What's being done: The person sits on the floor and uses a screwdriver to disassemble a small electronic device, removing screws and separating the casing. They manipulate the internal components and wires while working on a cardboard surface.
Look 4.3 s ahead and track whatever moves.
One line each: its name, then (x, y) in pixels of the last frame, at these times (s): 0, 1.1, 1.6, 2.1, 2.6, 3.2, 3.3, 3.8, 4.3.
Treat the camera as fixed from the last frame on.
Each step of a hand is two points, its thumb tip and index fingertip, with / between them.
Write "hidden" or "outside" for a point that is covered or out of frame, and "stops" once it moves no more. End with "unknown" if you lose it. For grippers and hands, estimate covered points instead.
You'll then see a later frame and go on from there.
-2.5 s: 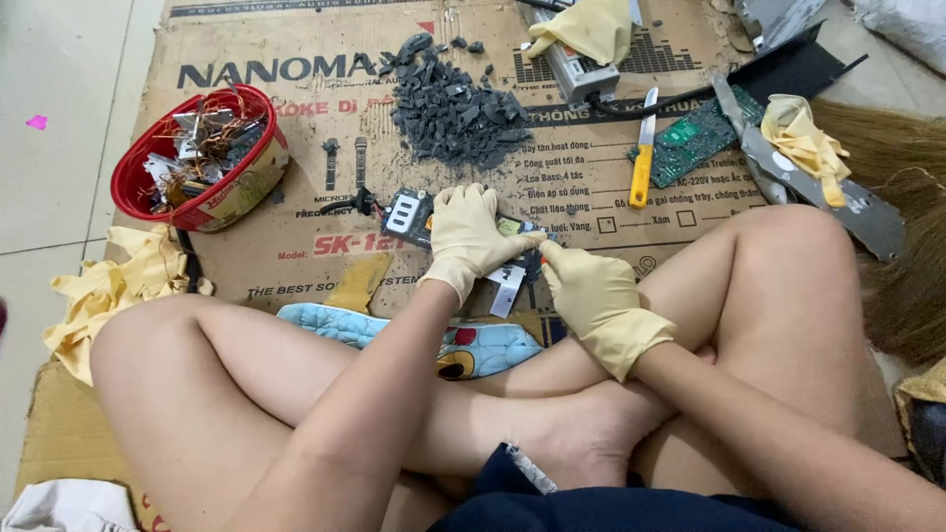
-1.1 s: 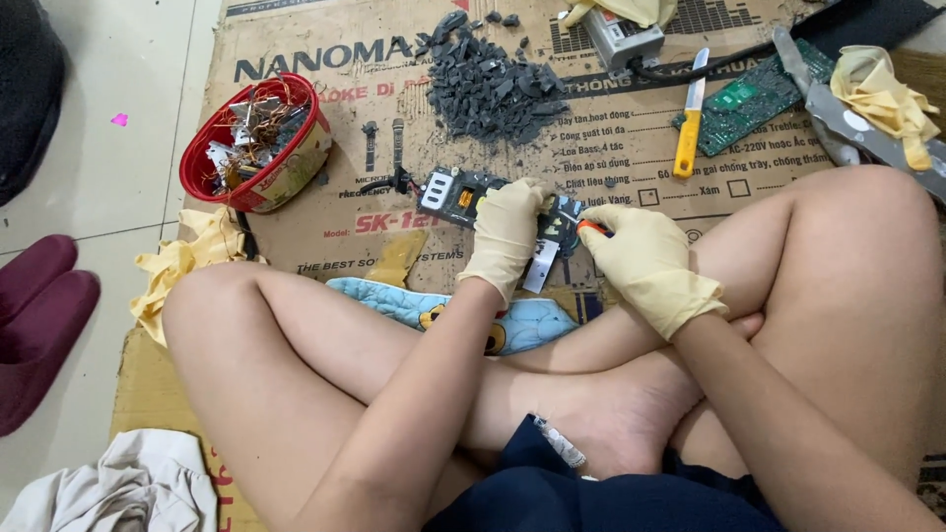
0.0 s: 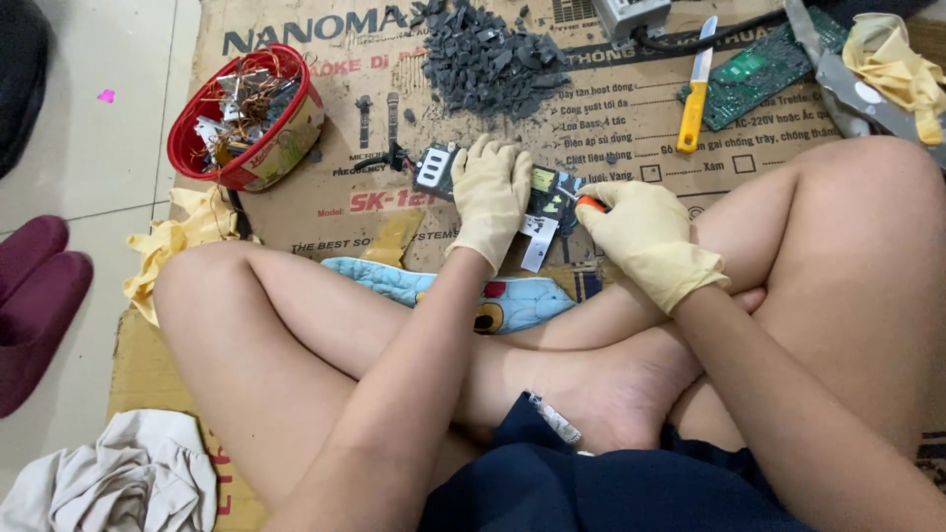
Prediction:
right hand: (581, 211)/(582, 194) (596, 206)/(592, 196) (590, 181)/(599, 186) (592, 191)/(591, 180) (605, 212)/(599, 193) (587, 214)/(592, 211) (583, 210)/(585, 196) (589, 201)/(595, 191) (581, 210)/(590, 192)

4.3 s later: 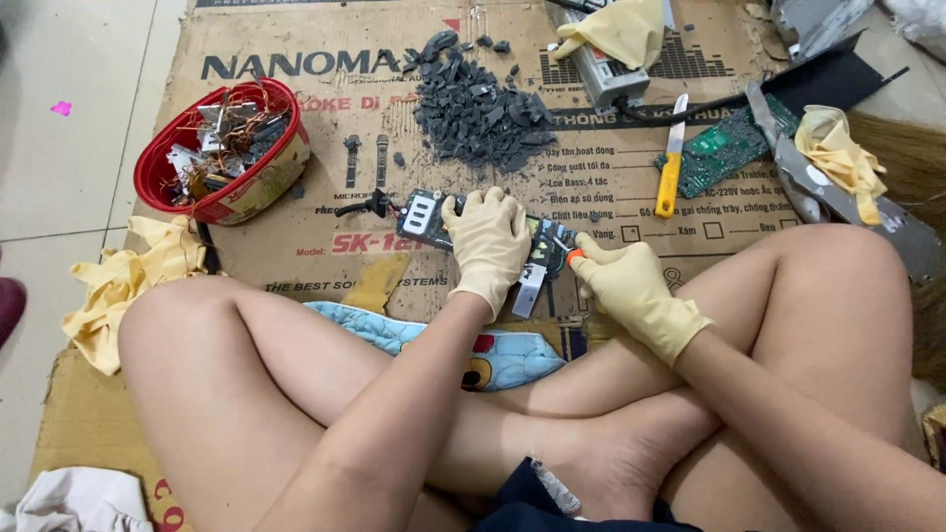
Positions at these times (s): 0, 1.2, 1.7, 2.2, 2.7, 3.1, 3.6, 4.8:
left hand: (524, 210)/(511, 220) (517, 204)/(506, 217) (523, 204)/(511, 216) (545, 237)/(559, 215) (535, 221)/(539, 210) (509, 132)/(462, 71) (534, 218)/(521, 206) (533, 213)/(524, 208)
right hand: (572, 265)/(579, 246) (569, 270)/(566, 238) (564, 268)/(554, 235) (561, 263)/(553, 231) (564, 259)/(559, 231) (569, 260)/(560, 241) (564, 255)/(558, 229) (565, 256)/(560, 229)

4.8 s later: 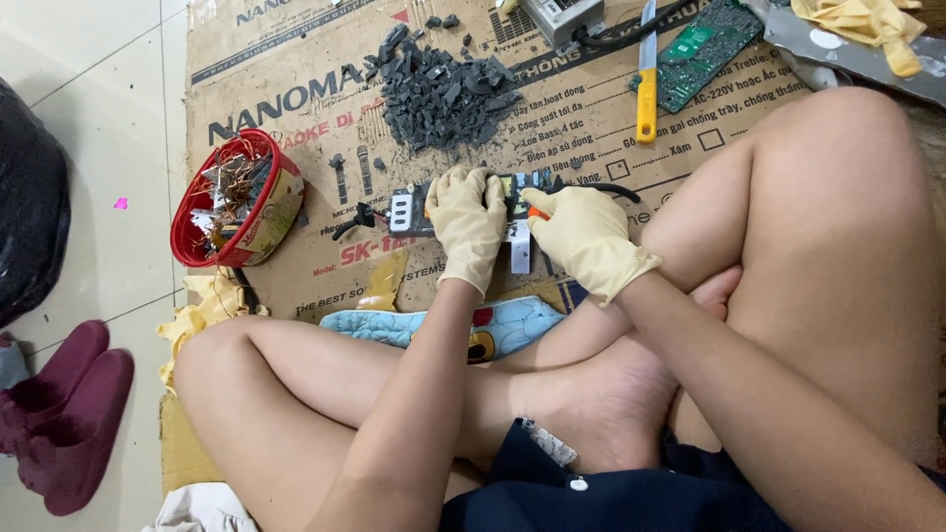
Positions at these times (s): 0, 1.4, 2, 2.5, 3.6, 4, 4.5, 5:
power supply circuit board with gray potting and black cables: (473, 204) (460, 215) (453, 216) (450, 215) (454, 218) (452, 217) (445, 221) (455, 219)
screwdriver with orange and blue handle: (540, 214) (552, 238) (550, 225) (554, 208) (558, 228) (553, 211) (559, 227) (553, 258)
left hand: (501, 181)/(493, 178) (495, 174)/(491, 194) (497, 180)/(493, 194) (494, 176)/(490, 189) (496, 180)/(490, 198) stops
right hand: (532, 218)/(526, 191) (545, 244)/(539, 212) (532, 219)/(536, 200) (543, 188)/(547, 172) (546, 229)/(547, 206) (543, 191)/(543, 169) (551, 236)/(545, 208) (547, 270)/(540, 244)

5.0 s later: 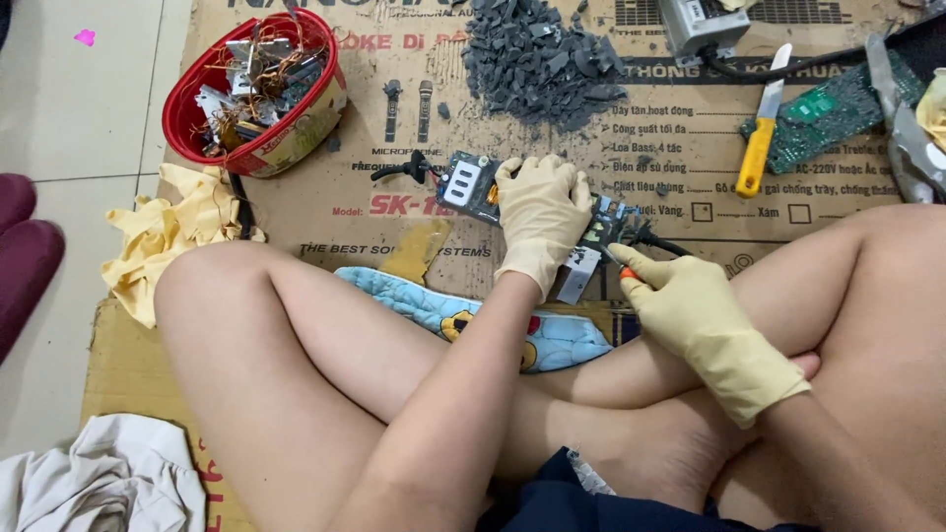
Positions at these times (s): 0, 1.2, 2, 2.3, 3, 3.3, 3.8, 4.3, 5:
screwdriver with orange and blue handle: (631, 276) (621, 274) (615, 268) (586, 250) (627, 272) (623, 274) (617, 268) (610, 281) (614, 272)
right hand: (623, 288)/(616, 257) (612, 279)/(616, 259) (607, 271)/(606, 261) (579, 259)/(578, 227) (619, 282)/(621, 253) (612, 279)/(612, 260) (611, 273)/(610, 250) (605, 263)/(605, 250) (610, 276)/(608, 251)

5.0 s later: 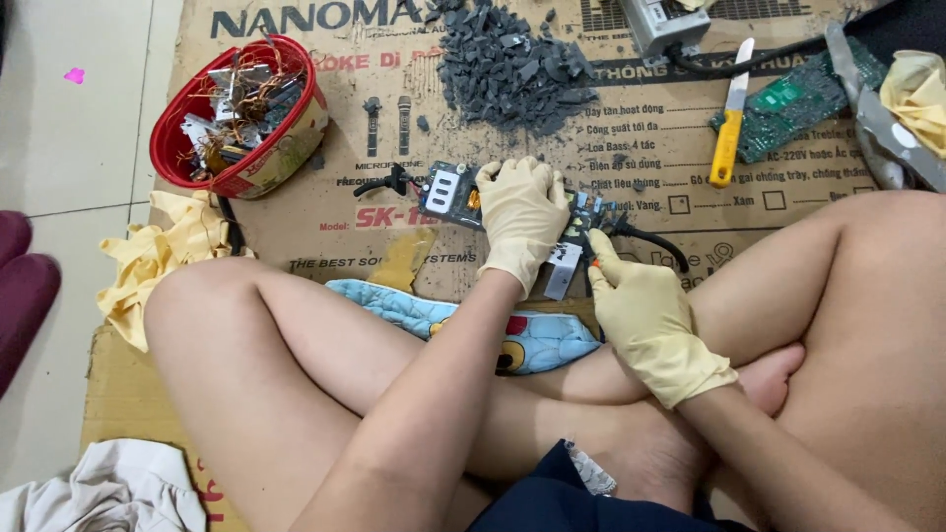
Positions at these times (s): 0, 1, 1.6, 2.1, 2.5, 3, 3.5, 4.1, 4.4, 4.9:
screwdriver with orange and blue handle: (597, 269) (608, 262) (616, 240) (619, 252) (617, 215) (630, 229) (594, 239) (638, 266) (635, 258) (632, 222)
left hand: (563, 175)/(548, 195) (561, 171)/(545, 194) (559, 168)/(544, 189) (558, 168)/(543, 187) (566, 172)/(561, 176) (575, 199)/(562, 189) (583, 200)/(568, 158) (537, 182)/(536, 169) (535, 190)/(537, 187) (527, 167)/(522, 164)
right hand: (593, 273)/(590, 248) (591, 269)/(597, 246) (610, 242)/(605, 232) (615, 264)/(589, 220) (607, 209)/(607, 189) (611, 224)/(615, 196) (579, 238)/(581, 210) (627, 264)/(612, 237) (627, 263)/(613, 234) (631, 224)/(624, 194)

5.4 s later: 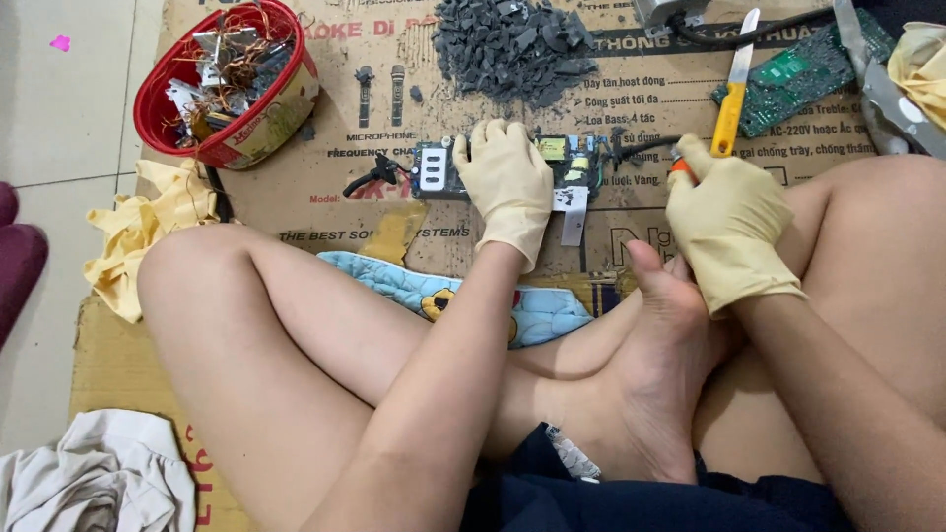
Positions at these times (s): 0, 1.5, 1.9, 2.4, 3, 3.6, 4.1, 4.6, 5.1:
power supply circuit board with gray potting and black cables: (508, 167) (520, 170) (526, 197) (517, 200) (498, 217) (499, 222) (510, 189) (533, 186) (526, 192)
screwdriver with orange and blue handle: (681, 171) (744, 201) stops
left hand: (528, 141)/(519, 139) (563, 231)/(549, 116) (620, 116)/(580, 161) (565, 131)/(566, 148) (538, 169)/(537, 208) (553, 168)/(547, 219) (561, 120)/(553, 151) (558, 198)/(498, 178) (647, 242)/(522, 158)
right hand: (681, 174)/(685, 142) (618, 141)/(620, 179) (609, 162)/(610, 207) (594, 170)/(582, 188) (555, 196)/(560, 207) (582, 172)/(590, 211) (590, 120)/(597, 159) (645, 134)/(644, 137) (621, 174)/(619, 172)

